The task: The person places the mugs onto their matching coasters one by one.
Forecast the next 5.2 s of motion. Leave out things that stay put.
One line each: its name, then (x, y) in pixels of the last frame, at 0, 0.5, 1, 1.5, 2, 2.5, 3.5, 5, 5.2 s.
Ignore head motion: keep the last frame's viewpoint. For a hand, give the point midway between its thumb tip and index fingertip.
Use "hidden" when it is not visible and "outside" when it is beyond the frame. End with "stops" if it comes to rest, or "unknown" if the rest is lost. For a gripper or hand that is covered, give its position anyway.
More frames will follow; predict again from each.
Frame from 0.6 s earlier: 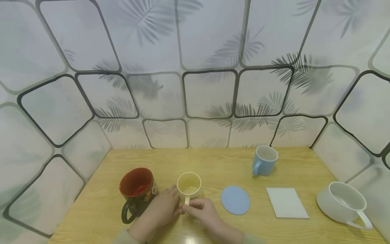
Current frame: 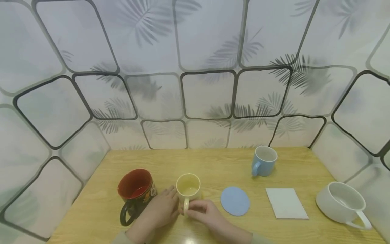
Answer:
left hand: (182, 201) (178, 203) (175, 200) (173, 199) (172, 195) (177, 194) (201, 201) (217, 211) (218, 212)
right hand: (183, 210) (187, 211) (193, 210) (200, 206) (208, 200) (219, 190) (240, 177) (257, 172) (258, 172)

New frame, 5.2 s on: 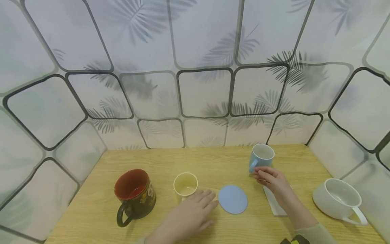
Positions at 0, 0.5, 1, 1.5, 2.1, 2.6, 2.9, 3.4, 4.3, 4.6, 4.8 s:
left hand: (216, 211) (218, 211) (222, 210) (223, 206) (224, 200) stops
right hand: (255, 170) (256, 170) (256, 169) (256, 168) (255, 167) (254, 167) (254, 168) (251, 169) stops

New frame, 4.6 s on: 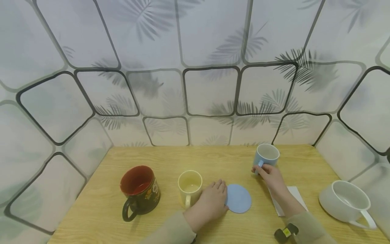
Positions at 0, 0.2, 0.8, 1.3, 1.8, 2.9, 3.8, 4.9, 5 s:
blue mug: (266, 158) (266, 158) (265, 158) (263, 159) (264, 159) (260, 165) (255, 173) (246, 181) (245, 182)
right hand: (254, 167) (254, 167) (255, 168) (255, 168) (256, 169) (253, 179) (251, 189) (244, 198) (243, 199)

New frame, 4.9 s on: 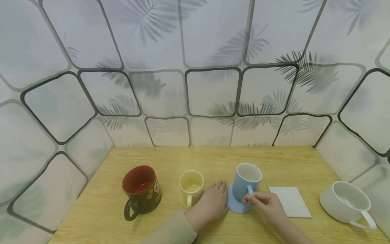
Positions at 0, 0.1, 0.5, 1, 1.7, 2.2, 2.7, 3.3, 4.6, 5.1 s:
blue mug: (247, 181) (246, 181) (243, 183) (242, 185) (241, 186) (241, 188) (242, 189) stops
right hand: (245, 198) (244, 199) (242, 200) (241, 201) (240, 203) (239, 208) (239, 211) (239, 210) (244, 209) (250, 204)

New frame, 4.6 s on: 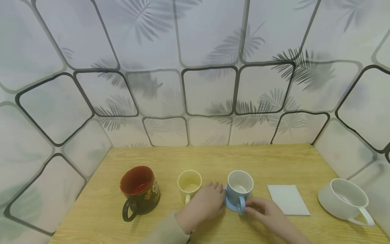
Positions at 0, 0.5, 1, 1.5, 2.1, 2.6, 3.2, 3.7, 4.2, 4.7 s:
left hand: (225, 197) (224, 193) (222, 188) (224, 179) (232, 182) (240, 182) (248, 186) (256, 190) (262, 192) (268, 197)
right hand: (243, 208) (248, 203) (255, 195) (265, 187) (279, 184) (291, 183) (311, 184) (321, 185) (330, 186) (345, 190)

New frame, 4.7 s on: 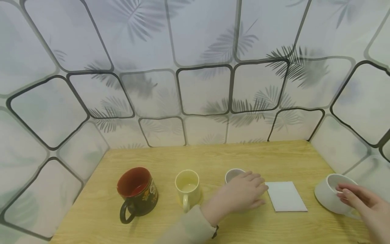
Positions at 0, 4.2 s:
left hand: (265, 194) (276, 197)

